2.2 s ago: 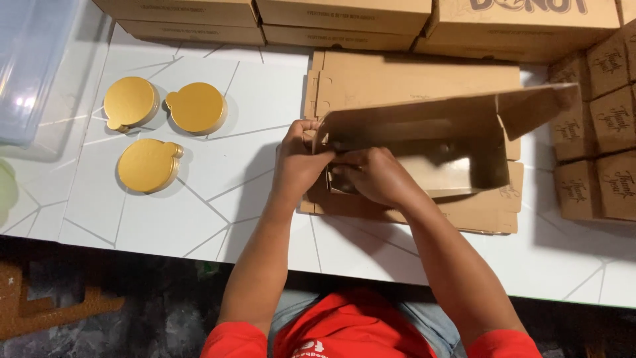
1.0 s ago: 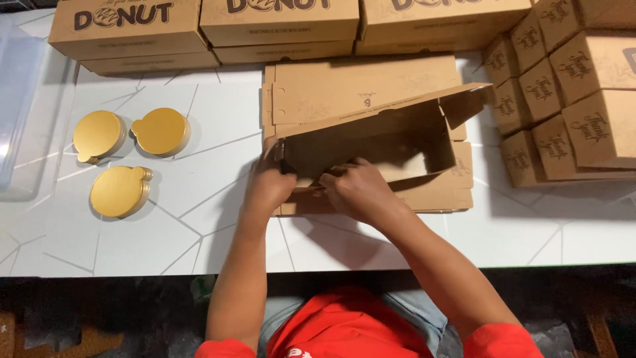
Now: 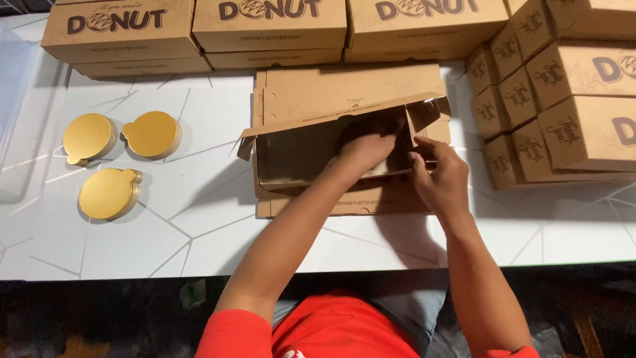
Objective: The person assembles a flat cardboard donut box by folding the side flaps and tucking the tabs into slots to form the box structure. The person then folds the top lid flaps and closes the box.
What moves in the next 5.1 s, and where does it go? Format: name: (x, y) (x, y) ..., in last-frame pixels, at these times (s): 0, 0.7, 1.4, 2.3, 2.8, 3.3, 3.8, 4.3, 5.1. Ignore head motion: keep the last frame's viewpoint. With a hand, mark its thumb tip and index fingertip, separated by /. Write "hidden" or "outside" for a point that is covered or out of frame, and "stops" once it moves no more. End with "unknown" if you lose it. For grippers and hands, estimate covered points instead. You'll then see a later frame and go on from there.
brown cardboard donut box: (336, 147) (340, 150) (338, 150) (335, 135) (335, 132) (349, 140) (351, 147) (350, 155) (360, 156)
left hand: (399, 135)/(378, 141) (412, 131)/(399, 124) (398, 140)/(397, 134) (398, 135)/(395, 136) (387, 142)/(384, 149) (352, 142)/(350, 143) (284, 150)/(272, 133) (278, 149)/(277, 135) (261, 164)/(239, 156)
right hand: (415, 153)/(420, 138) (420, 145)/(418, 144) (412, 125)/(410, 129) (419, 140)/(412, 140) (416, 138)/(414, 132) (425, 145)/(426, 140) (431, 146)/(428, 141) (423, 146)/(417, 126) (427, 162)/(422, 147)

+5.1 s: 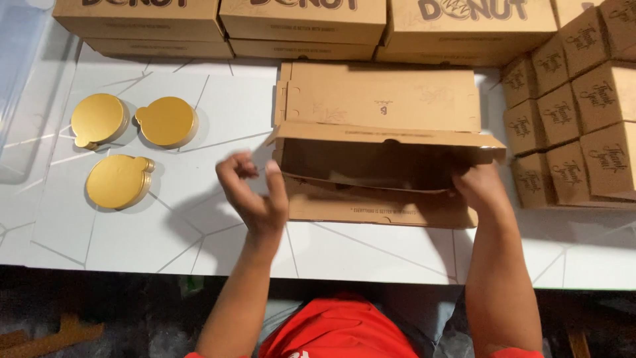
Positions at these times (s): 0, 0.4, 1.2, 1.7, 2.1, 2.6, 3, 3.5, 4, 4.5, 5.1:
brown cardboard donut box: (380, 159) (344, 158) (334, 150) (320, 129) (307, 126) (313, 131) (307, 136) (308, 139) (320, 144) (322, 151) (333, 150)
left hand: (286, 166)/(262, 155) (393, 216)/(374, 215) (395, 211)/(402, 185) (386, 170)/(360, 158) (362, 168)/(345, 155) (372, 166)/(353, 195) (375, 187)/(364, 157) (379, 199)/(375, 164) (396, 175)/(398, 156) (408, 171)/(423, 150) (427, 164)/(432, 136)
right hand: (451, 173)/(446, 156) (421, 186)/(415, 158) (412, 186)/(412, 172) (387, 143)/(384, 124) (372, 132)/(373, 120) (378, 136)/(377, 132) (380, 134)/(380, 134) (383, 133)/(385, 139) (395, 133)/(397, 132) (400, 137)/(393, 122) (418, 131)/(412, 118)

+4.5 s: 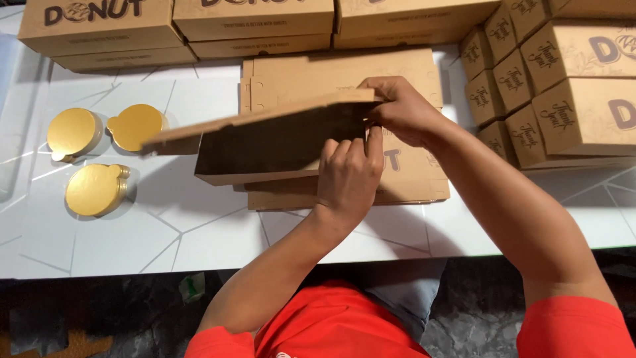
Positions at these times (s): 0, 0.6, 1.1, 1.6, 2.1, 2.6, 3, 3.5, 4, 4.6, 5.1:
brown cardboard donut box: (283, 139) (295, 137) (333, 137) (335, 136) (331, 136) (326, 142) (335, 154) (336, 152) (330, 150) (315, 123) (306, 121)
left hand: (367, 150)/(376, 127) (386, 141)/(383, 112) (242, 153)/(209, 156) (278, 161)/(248, 104) (227, 186)/(256, 123) (200, 196)/(247, 134) (308, 202)/(302, 139) (310, 186)/(306, 140) (229, 193)/(249, 139) (254, 110)/(260, 109) (269, 127)/(267, 92)
right hand: (360, 119)/(351, 104) (376, 110)/(367, 98) (417, 115)/(406, 94) (404, 136)/(404, 84) (423, 152)/(418, 84) (441, 146)/(405, 102) (362, 195)/(357, 145) (372, 169)/(368, 133) (396, 165)/(395, 131) (345, 57)/(344, 48) (282, 81)/(275, 94)

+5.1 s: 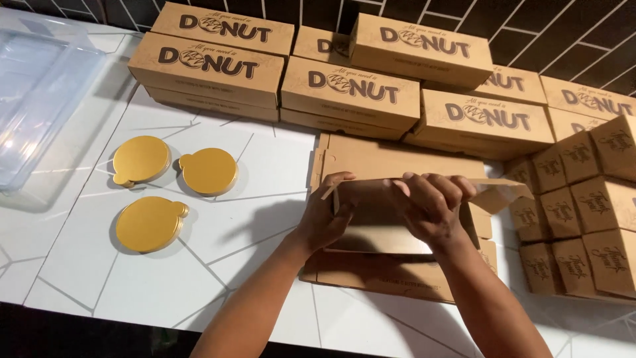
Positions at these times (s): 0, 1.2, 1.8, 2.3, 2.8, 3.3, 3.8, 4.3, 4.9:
brown cardboard donut box: (397, 214) (407, 209) (422, 216) (420, 205) (418, 207) (420, 206) (428, 209) (428, 206) (422, 218)
left hand: (346, 204)/(353, 173) (336, 217)/(341, 173) (351, 211)/(340, 211) (349, 208)/(348, 206) (350, 207)/(349, 207) (354, 209)/(350, 210) (363, 216)/(355, 213) (351, 207)/(343, 210) (339, 202)/(360, 194)
right hand: (395, 180)/(389, 191) (361, 209)/(368, 212) (358, 221)/(364, 219) (360, 214)/(361, 218) (361, 215)/(363, 218) (361, 222)/(363, 221) (376, 221)/(372, 228) (399, 199)/(399, 217) (370, 210)/(370, 228)

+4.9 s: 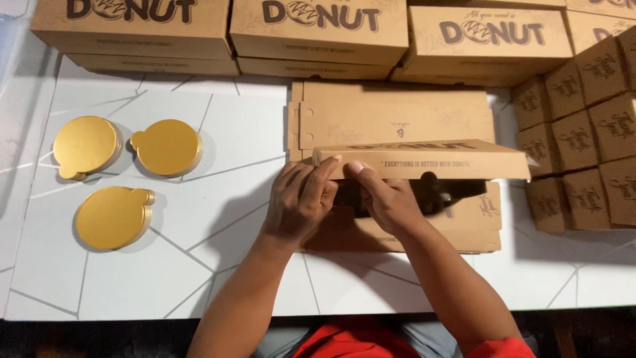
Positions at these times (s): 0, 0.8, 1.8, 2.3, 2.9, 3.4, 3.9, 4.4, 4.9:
brown cardboard donut box: (417, 174) (413, 164) (401, 179) (390, 180) (387, 177) (381, 166) (370, 164) (377, 141) (376, 144)
left hand: (318, 170)/(340, 157) (322, 171)/(348, 164) (310, 170)/(333, 164) (311, 170)/(334, 168) (305, 165)/(325, 164) (269, 148)/(295, 140) (251, 155)/(261, 131) (263, 112)/(253, 58) (444, 172)/(429, 167)
right hand: (358, 170)/(361, 190) (371, 155)/(373, 161) (380, 188)/(385, 164) (418, 169)/(415, 147) (430, 173)/(428, 144) (463, 168)/(479, 114) (469, 141)/(473, 128) (474, 145)/(478, 136) (465, 151)/(469, 149)

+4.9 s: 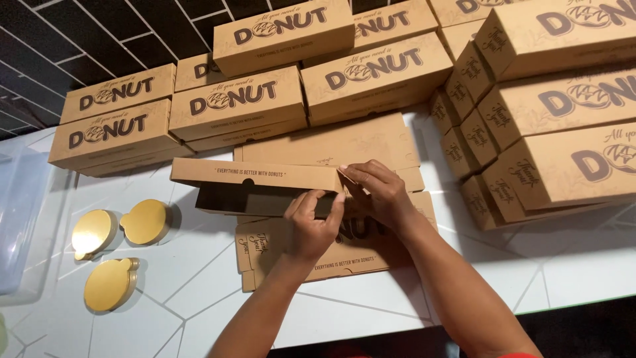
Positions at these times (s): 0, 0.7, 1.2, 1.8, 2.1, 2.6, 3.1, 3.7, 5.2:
brown cardboard donut box: (263, 187) (256, 185) (253, 184) (254, 180) (253, 180) (255, 178) (260, 182) (264, 174) (298, 192)
left hand: (342, 196)/(328, 194) (330, 200)/(326, 200) (331, 196)/(325, 198) (328, 195)/(324, 196) (335, 197)/(326, 197) (311, 197)/(308, 208) (327, 194)/(333, 199) (332, 200)/(331, 206) (230, 205)/(247, 178)
right hand: (343, 175)/(340, 174) (339, 185)/(335, 183) (337, 188)/(334, 184) (338, 189)/(335, 188) (338, 192)/(336, 187) (345, 183)/(342, 180) (344, 184)/(345, 183) (335, 190)/(338, 182) (386, 167)/(380, 137)

